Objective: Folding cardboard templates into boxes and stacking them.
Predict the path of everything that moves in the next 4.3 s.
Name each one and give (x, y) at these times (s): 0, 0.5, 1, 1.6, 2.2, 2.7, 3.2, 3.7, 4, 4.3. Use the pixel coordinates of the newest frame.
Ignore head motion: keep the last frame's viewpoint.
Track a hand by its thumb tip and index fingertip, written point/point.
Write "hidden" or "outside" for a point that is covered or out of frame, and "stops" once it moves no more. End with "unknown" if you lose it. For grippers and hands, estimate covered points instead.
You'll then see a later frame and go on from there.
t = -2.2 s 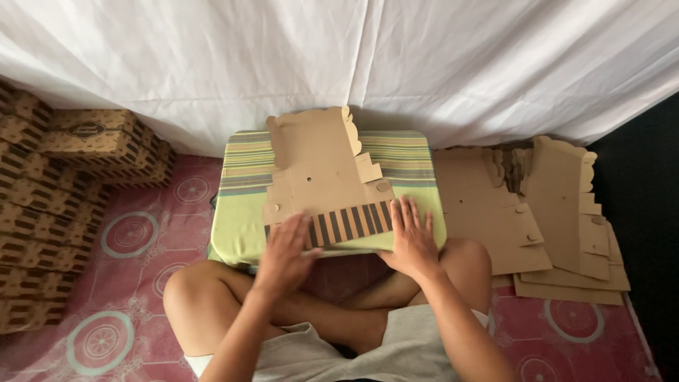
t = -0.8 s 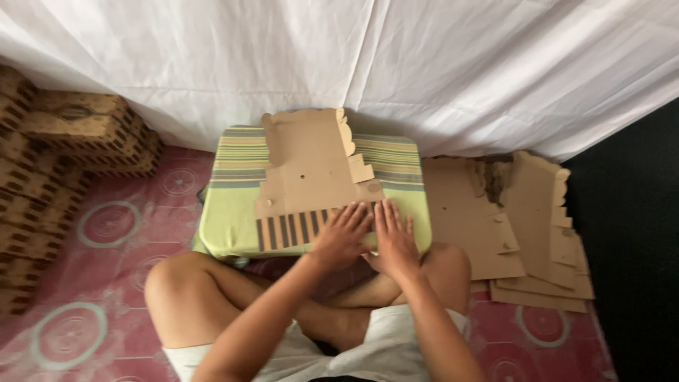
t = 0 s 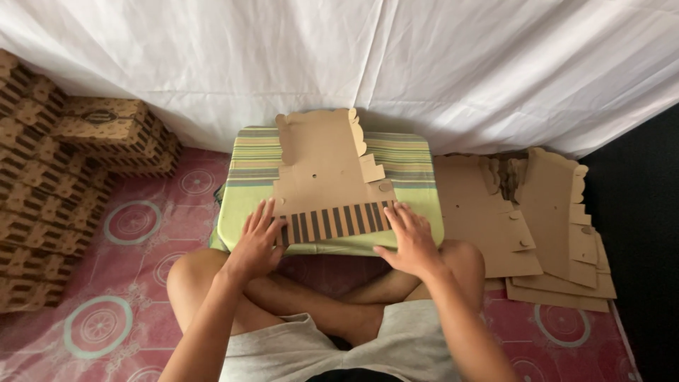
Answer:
printed cardboard box template: (326, 176) (329, 172) (331, 173) (335, 184) stops
left hand: (281, 248)/(285, 222) (277, 226)/(282, 201) (273, 191)/(275, 198) (291, 191)/(266, 182) (352, 215)/(332, 161) (350, 207)/(331, 176) (285, 196)/(265, 171) (402, 208)/(386, 177) (347, 208)/(327, 180) (300, 197)/(276, 176)
right hand: (375, 250)/(384, 208) (393, 208)/(392, 184) (390, 199)/(391, 195) (390, 192)/(403, 175) (389, 185)/(389, 169) (356, 206)/(368, 180) (356, 210)/(367, 180) (367, 220)/(366, 182) (358, 213)/(368, 180) (356, 211)/(369, 180)

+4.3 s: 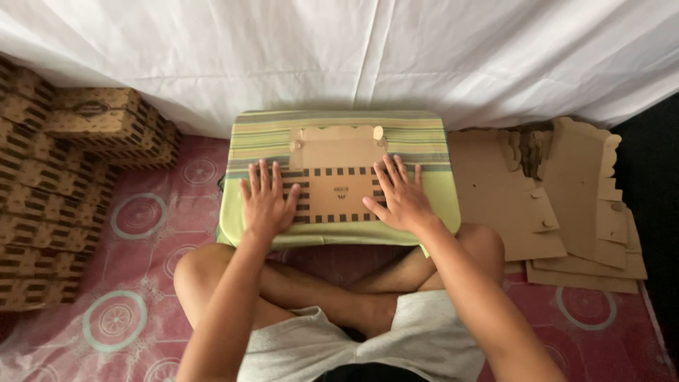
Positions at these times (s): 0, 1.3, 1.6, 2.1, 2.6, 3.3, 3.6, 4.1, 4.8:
left hand: (303, 188)/(277, 166) (293, 187)/(273, 169) (292, 186)/(273, 168) (364, 190)/(360, 162) (370, 199)/(355, 166) (408, 205)/(394, 164) (380, 209)/(366, 172) (300, 191)/(280, 169) (300, 192)/(279, 170)
right hand: (364, 202)/(376, 167) (300, 201)/(305, 168) (317, 200)/(323, 167) (386, 196)/(396, 161) (379, 191)/(395, 159) (389, 207)/(396, 165) (380, 193)/(394, 159) (351, 183)/(368, 158) (350, 190)/(367, 159)

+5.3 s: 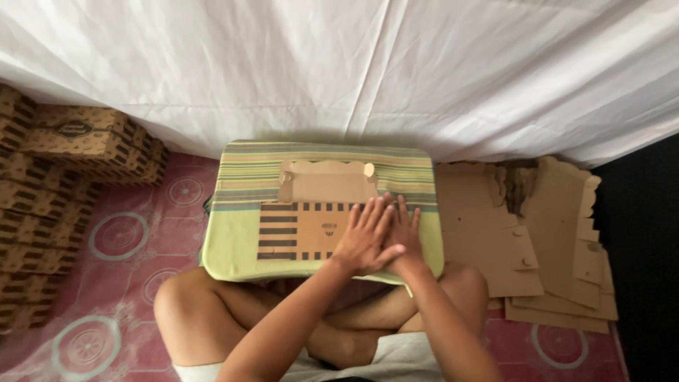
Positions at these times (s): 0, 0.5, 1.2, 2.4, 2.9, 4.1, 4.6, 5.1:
printed cardboard box template: (328, 213) (329, 213) (326, 233) (312, 214) stops
left hand: (404, 253)/(391, 208) (285, 237)/(258, 212) (294, 251)/(282, 232) (294, 205)/(287, 191) (317, 218)/(301, 183) stops
right hand: (373, 236)/(376, 203) (361, 235)/(382, 200) (305, 372)/(309, 334) (300, 237)/(306, 212) (309, 246)/(326, 213) (313, 219)/(331, 183) (320, 248)/(338, 211) (308, 224)/(331, 188)

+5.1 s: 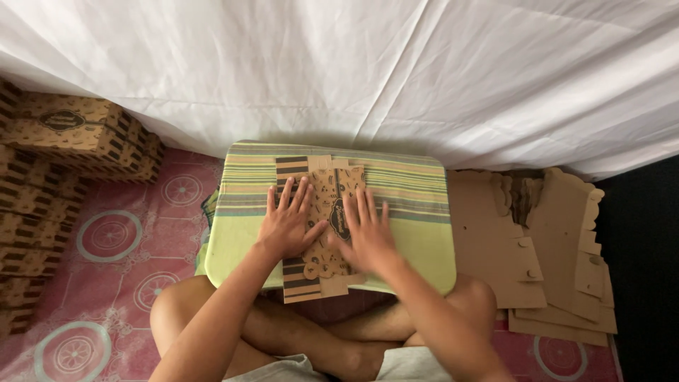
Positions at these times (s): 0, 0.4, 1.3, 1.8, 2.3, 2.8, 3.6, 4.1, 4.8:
right hand: (322, 235)/(344, 196) (321, 204)/(343, 168) (317, 221)/(337, 186) (322, 234)/(344, 195) (328, 274)/(350, 232) (324, 211)/(352, 177) (322, 202)/(348, 168) (331, 262)/(354, 220) (314, 219)/(343, 184)

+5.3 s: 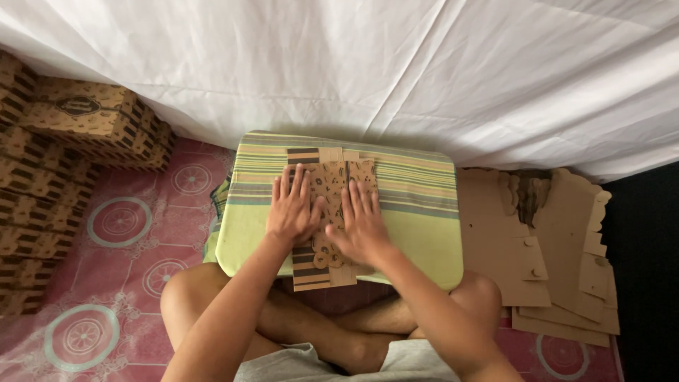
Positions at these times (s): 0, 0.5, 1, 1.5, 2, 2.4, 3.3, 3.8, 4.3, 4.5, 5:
printed cardboard box template: (331, 216) (332, 216) (335, 217) (336, 216) (336, 218) (335, 219) (339, 219) (340, 220) (342, 220) (358, 219) (396, 213)
left hand: (326, 202)/(312, 175) (321, 202)/(310, 175) (311, 196)/(306, 176) (309, 194)/(305, 176) (306, 200)/(306, 178) (300, 204)/(306, 178) (313, 269)/(307, 248) (310, 282)/(325, 247) (329, 265)/(310, 222) (314, 280)/(343, 254) (338, 265)/(339, 264)
right hand: (320, 224)/(344, 189) (311, 197)/(334, 165) (303, 225)/(322, 182) (309, 289)/(323, 236) (293, 207)/(307, 168) (290, 299)/(315, 230) (341, 276)/(343, 246) (358, 270)/(361, 246) (357, 258)/(357, 242) (407, 241)/(412, 243) (486, 247)/(513, 239)

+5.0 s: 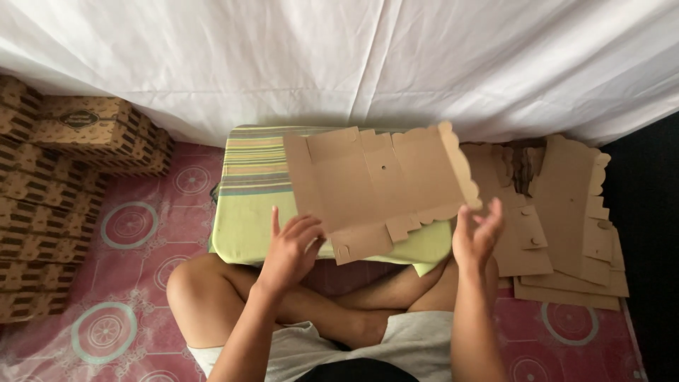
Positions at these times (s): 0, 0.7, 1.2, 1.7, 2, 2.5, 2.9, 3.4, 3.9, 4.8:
left hand: (322, 240)/(323, 239) (339, 248)/(317, 211) (329, 216)/(318, 205) (301, 212)/(304, 206) (296, 209)/(298, 205) (288, 204)/(294, 201) stops
right hand: (468, 212)/(494, 202) (355, 269)/(358, 241) (363, 244)/(392, 208) (340, 233)/(377, 195) (316, 234)/(355, 193) (260, 271)/(291, 213) (277, 321)/(284, 266) (329, 217)/(371, 185) (277, 251)/(317, 200) (345, 216)/(384, 184)

